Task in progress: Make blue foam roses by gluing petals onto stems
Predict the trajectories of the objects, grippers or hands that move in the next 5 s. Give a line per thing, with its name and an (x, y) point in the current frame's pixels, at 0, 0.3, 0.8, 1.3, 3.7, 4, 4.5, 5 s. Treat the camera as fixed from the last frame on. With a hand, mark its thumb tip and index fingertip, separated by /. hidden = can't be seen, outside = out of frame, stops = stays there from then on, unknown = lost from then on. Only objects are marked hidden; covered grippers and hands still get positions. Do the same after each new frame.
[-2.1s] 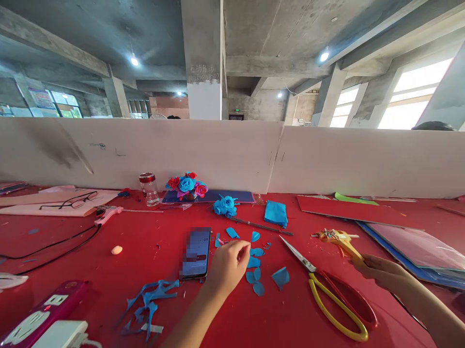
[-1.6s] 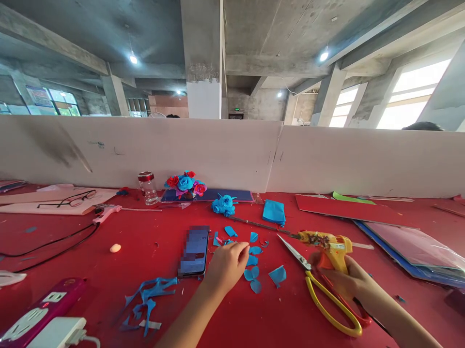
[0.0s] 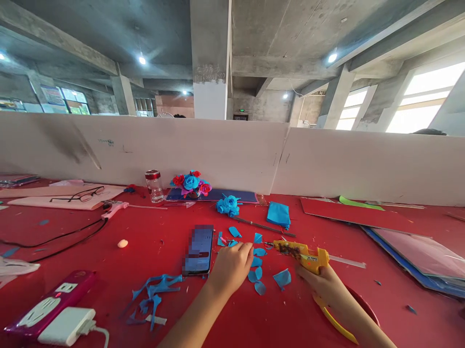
yellow hot glue gun: (307, 256) (302, 256) (301, 255) (300, 254) (361, 266) stops
blue foam rosebud on a stem: (258, 239) (259, 239) (259, 239) (259, 239) (247, 230) (243, 224) (251, 225) (248, 225)
left hand: (248, 249)/(252, 251) (249, 250)/(253, 252) (250, 251)/(254, 250) (251, 253)/(254, 252) (249, 236)/(251, 242) (244, 232)/(247, 237) (250, 234)/(252, 240) (250, 234)/(252, 240)
right hand: (292, 264)/(303, 270) (288, 265)/(299, 274) (287, 261)/(294, 271) (284, 261)/(291, 271) (313, 267)/(305, 265) (262, 275)/(260, 286) (268, 274)/(257, 278) (263, 261)/(260, 264)

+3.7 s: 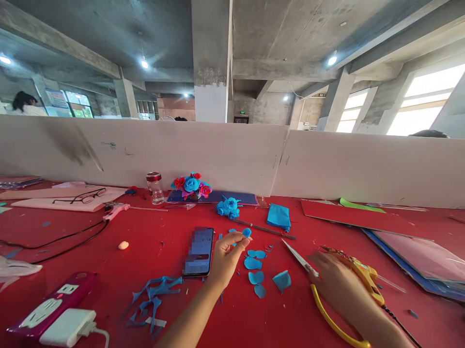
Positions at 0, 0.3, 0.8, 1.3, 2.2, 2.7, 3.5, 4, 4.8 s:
blue foam rosebud on a stem: (247, 233) (243, 227) (251, 228) (248, 228) (251, 230) (253, 231) (255, 235) (256, 236) (262, 238)
blue foam petal: (256, 277) hidden hidden hidden (257, 238) (257, 237) (257, 236) (257, 236) (260, 240)
left hand: (249, 239)/(251, 245) (244, 234)/(247, 239) (250, 237)/(252, 243) (250, 237)/(253, 243) (250, 238)/(255, 244) (251, 238)/(253, 247) (255, 243)/(259, 251) (257, 244)/(262, 251) (257, 247)/(263, 250)
right hand: (314, 271)/(305, 269) (262, 278)/(260, 289) (268, 278)/(257, 281) (263, 264)/(261, 267) (263, 240)/(261, 243) (263, 238)/(261, 242) (261, 238)/(264, 244) (261, 238)/(265, 246) (261, 242)/(260, 246)

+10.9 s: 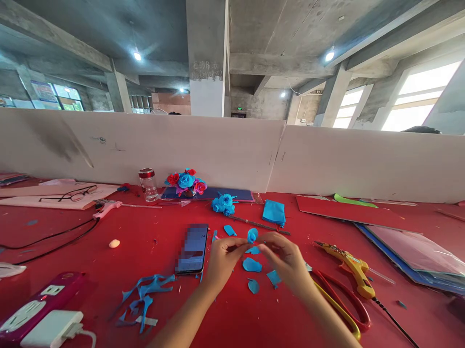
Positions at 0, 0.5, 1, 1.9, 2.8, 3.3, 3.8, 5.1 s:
yellow hot glue gun: (352, 264) (352, 263) (375, 253) (302, 258) (299, 258) (307, 254) (358, 261) (357, 268)
left hand: (252, 243)/(254, 248) (249, 238)/(252, 243) (252, 243)/(255, 247) (252, 243)/(254, 249) (253, 242)/(254, 249) (253, 242)/(254, 247) (251, 241)/(253, 248) (258, 250)/(257, 259)
right hand: (263, 242)/(259, 243) (353, 282)/(371, 299) (358, 260)/(357, 265) (285, 262)/(294, 273) (287, 266)/(295, 270) (290, 262)/(296, 265) (346, 267)/(348, 269) (268, 242)/(263, 248)

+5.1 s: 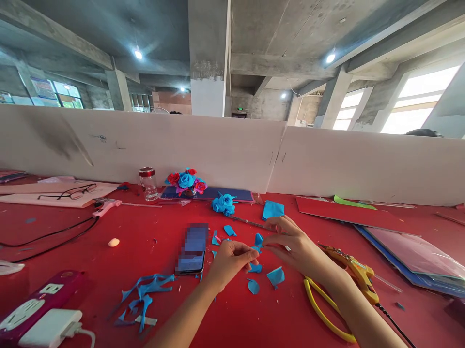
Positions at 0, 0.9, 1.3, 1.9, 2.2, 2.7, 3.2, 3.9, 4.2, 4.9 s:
blue foam rosebud on a stem: (259, 243) (254, 251) (253, 251) (254, 251) (254, 251) (257, 251) (258, 237) (263, 243) (262, 242) (262, 251)
left hand: (259, 251)/(258, 259) (260, 257)/(259, 265) (251, 255)/(252, 266) (238, 261)/(247, 261) (242, 260)/(250, 259) (245, 255)/(252, 254) (253, 245)/(258, 252) (254, 248)/(260, 255) (253, 247)/(258, 255) (252, 253)/(260, 261)
right hand: (268, 243)/(263, 249) (262, 247)/(261, 250) (263, 246)/(261, 250) (259, 248)/(259, 253) (260, 249)/(262, 253) (265, 252)/(262, 250) (274, 243)/(264, 232) (271, 242)/(264, 242) (273, 239)/(265, 239) (276, 247)/(276, 260)

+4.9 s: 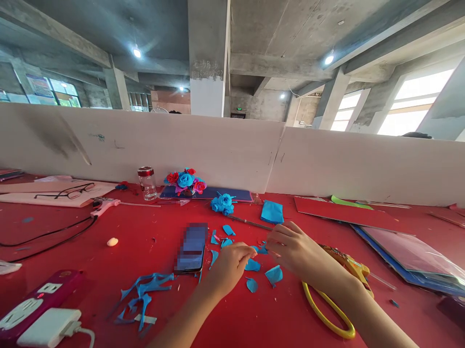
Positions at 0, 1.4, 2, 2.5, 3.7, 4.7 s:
left hand: (251, 252)/(259, 260) (249, 253)/(257, 248) stops
right hand: (274, 246)/(275, 258) (271, 246)/(269, 247) (269, 248)/(270, 252) (278, 247)/(279, 252) (269, 254)/(267, 259) (272, 254)/(265, 247)

